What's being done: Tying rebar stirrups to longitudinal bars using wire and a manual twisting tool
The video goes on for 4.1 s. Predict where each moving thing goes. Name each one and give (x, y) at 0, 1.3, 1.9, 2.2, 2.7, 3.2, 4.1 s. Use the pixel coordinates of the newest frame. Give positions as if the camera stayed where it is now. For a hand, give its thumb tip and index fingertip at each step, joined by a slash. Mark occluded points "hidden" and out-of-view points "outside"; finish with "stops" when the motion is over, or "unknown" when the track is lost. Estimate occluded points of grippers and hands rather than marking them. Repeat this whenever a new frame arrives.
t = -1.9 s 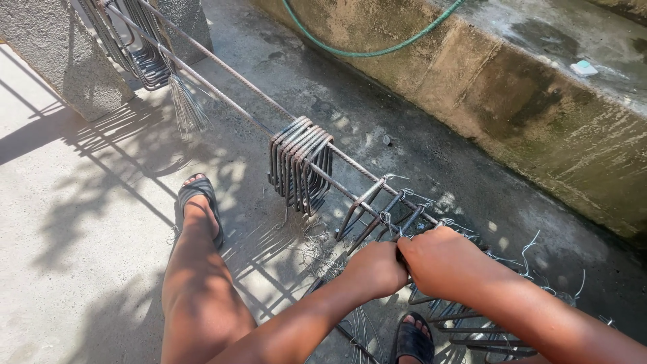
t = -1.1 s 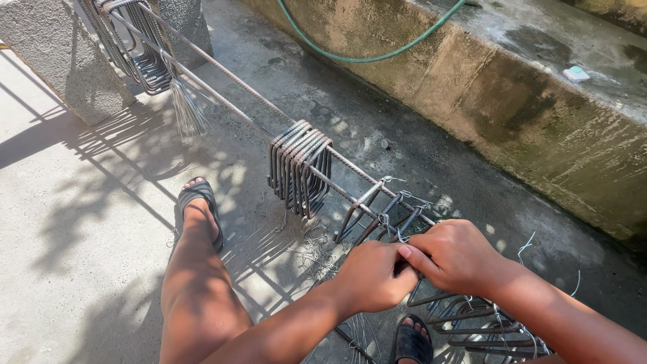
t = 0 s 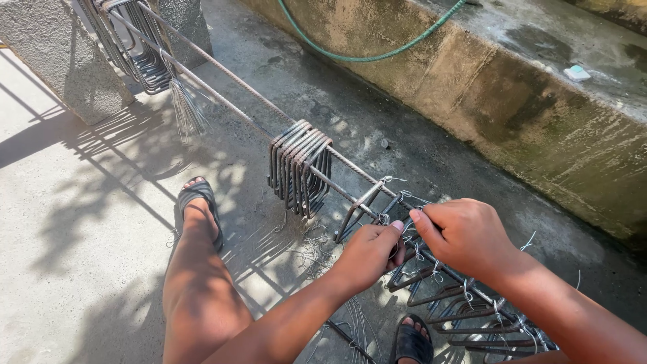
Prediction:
short piece of tie wire: (407, 224) (365, 192) (393, 207) (400, 219) (401, 236) (395, 246) (373, 200)
left hand: (401, 225)/(400, 264) (345, 179)/(346, 209) (378, 198)/(372, 224) (390, 210)/(382, 237) (392, 248)/(391, 248) (388, 259)/(392, 256) (370, 214)/(369, 211)
right hand: (414, 209)/(448, 237) (377, 199)/(381, 227) (407, 210)/(431, 239) (414, 221)/(440, 246) (405, 247)/(425, 268) (401, 249)/(412, 260) (411, 227)/(405, 225)

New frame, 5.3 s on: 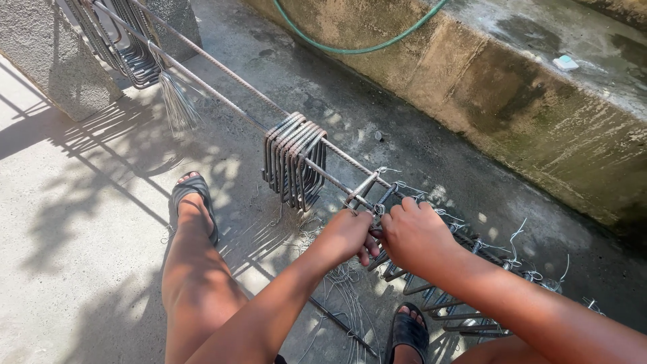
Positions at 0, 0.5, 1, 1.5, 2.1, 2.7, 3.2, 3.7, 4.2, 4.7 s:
short piece of tie wire: (375, 229) (384, 240) (380, 259) (374, 248) (387, 210) (386, 226) (382, 232) (375, 224) (366, 234) hidden
left hand: (371, 218)/(378, 241) (386, 236)/(393, 261) (383, 259)/(388, 284) (386, 256)/(376, 263) (380, 200)/(404, 210) (385, 192)/(388, 232) (372, 195)/(377, 233) (374, 198)/(372, 230) (342, 183)/(339, 218) (387, 210)/(381, 239)
right hand: (384, 235)/(395, 223) (389, 240)/(405, 239) (395, 260)/(409, 258) (388, 259)/(397, 261) (372, 253)/(396, 259) (378, 238)/(409, 248) (373, 242)/(402, 242) (366, 236)/(388, 254) (362, 236)/(372, 254) (368, 247)/(377, 263)

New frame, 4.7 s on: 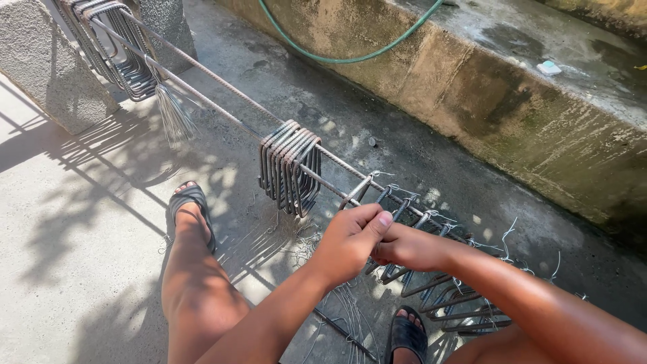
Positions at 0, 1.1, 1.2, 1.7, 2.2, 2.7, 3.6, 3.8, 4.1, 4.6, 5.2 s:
T-handled steel twisting hook: (329, 323) (329, 323) (329, 323) (329, 323) (329, 323) (306, 299) (324, 233) (354, 189) (375, 180) (383, 166) (412, 159)
short piece of tie wire: hidden hidden (359, 227) (360, 217) (241, 241) (229, 253) (252, 273) (259, 279) (338, 266) (342, 238) (346, 208)
left hand: (382, 210)/(377, 238) (371, 218)/(360, 240) (353, 208)/(345, 235) (356, 220)/(360, 214) (222, 249)/(233, 235) (207, 258)/(216, 245) (247, 260)/(250, 262) (261, 264)/(259, 269) (334, 275)/(334, 273) (372, 247)/(371, 245) (348, 214)/(354, 212)
right hand: (365, 247)/(374, 263) (357, 242)/(377, 268) (354, 239)/(362, 265) (355, 227)/(356, 246) (344, 289)/(355, 281) (329, 307)/(315, 292) (331, 232)/(336, 233) (373, 182)/(369, 182) (374, 177)/(375, 179) (386, 171)/(383, 177) (419, 164)/(418, 161)

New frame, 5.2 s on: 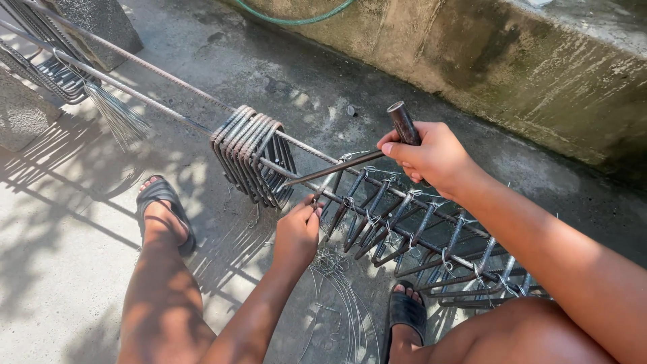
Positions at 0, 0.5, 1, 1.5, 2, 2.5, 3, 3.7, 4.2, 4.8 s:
T-handled steel twisting hook: (359, 161) (350, 168) (334, 208) (334, 209) (328, 217) (327, 212) (325, 201) (322, 207) (315, 215) (320, 206)
left hand: (319, 212)/(325, 208) (329, 222)/(329, 219) (342, 259)/(343, 257) (345, 247)/(347, 245) stops
right hand: (386, 150)/(386, 145) (381, 151)/(381, 146) (361, 192)/(360, 186) (360, 196)/(358, 191) (357, 205)/(352, 199) (350, 203)/(347, 198) (354, 194)/(350, 188) (351, 200)/(346, 196) (337, 215)/(330, 217) (345, 208)/(338, 212)

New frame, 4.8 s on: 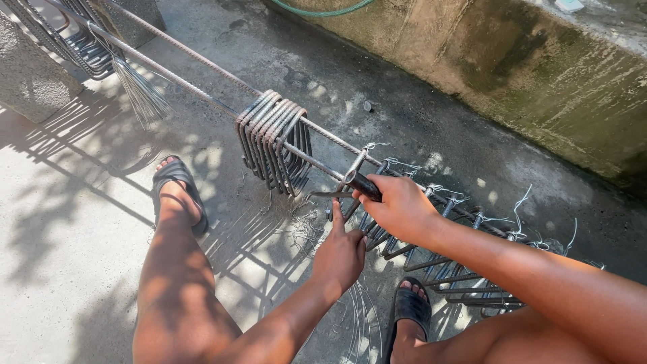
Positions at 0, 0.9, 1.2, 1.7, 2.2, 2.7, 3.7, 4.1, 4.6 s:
T-handled steel twisting hook: (344, 194) (342, 198) (341, 196) (347, 198) (393, 166) (477, 145) (472, 160) (461, 241) (450, 242)
short piece of tie wire: hidden hidden hidden hidden (313, 205) (324, 153) (331, 169) (334, 170) (337, 172)
left hand: (362, 240)/(362, 241) (361, 240)/(362, 240) (360, 241)/(360, 239) (357, 239)/(356, 237) (318, 214)/(317, 211) (310, 153)/(309, 151) (323, 154)/(327, 161) stops
right hand: (366, 198)/(359, 202) (365, 199)/(360, 204) (364, 198)/(357, 200) (373, 197)/(368, 197) (426, 166)/(421, 159) (526, 153)/(520, 146) (519, 183)/(516, 167) (509, 257)/(494, 248) (497, 276)/(498, 265)

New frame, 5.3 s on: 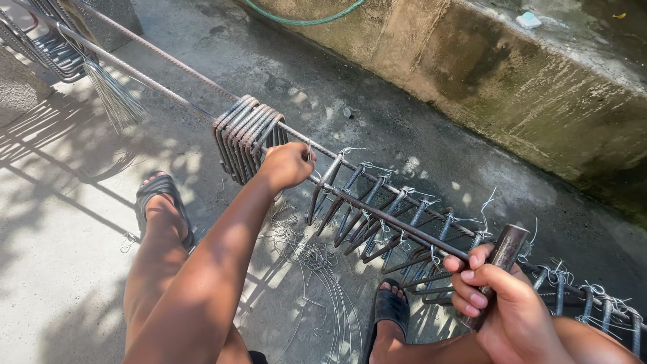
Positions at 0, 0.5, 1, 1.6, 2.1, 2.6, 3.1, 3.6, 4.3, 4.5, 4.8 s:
T-handled steel twisting hook: (430, 240) (422, 243) (425, 234) (420, 235) (417, 219) (412, 212) (393, 215) (368, 225) (381, 247) (372, 242) (355, 236)
short piece of tie wire: (316, 176) (318, 181) (320, 183) (326, 183) (320, 178) (324, 177) (330, 175) (324, 175) (323, 179) (325, 175) (325, 171)
left hand: (308, 163)/(310, 163) (308, 165)/(310, 164) (309, 164)/(310, 162) (318, 164)/(316, 157) (314, 168)/(314, 160) (314, 177)/(319, 173) (321, 177)/(322, 175) (318, 180)/(318, 175) (317, 173)/(314, 169) stops
right hand: (471, 277)/(476, 260) (454, 286)/(462, 272) (458, 273)/(465, 258) (453, 279)/(460, 265) (455, 255)/(462, 240) (442, 245)/(456, 227) (418, 254)/(415, 247) (386, 274)/(376, 248) (391, 289)/(384, 241) (382, 294)/(380, 241) (374, 307)/(365, 245)

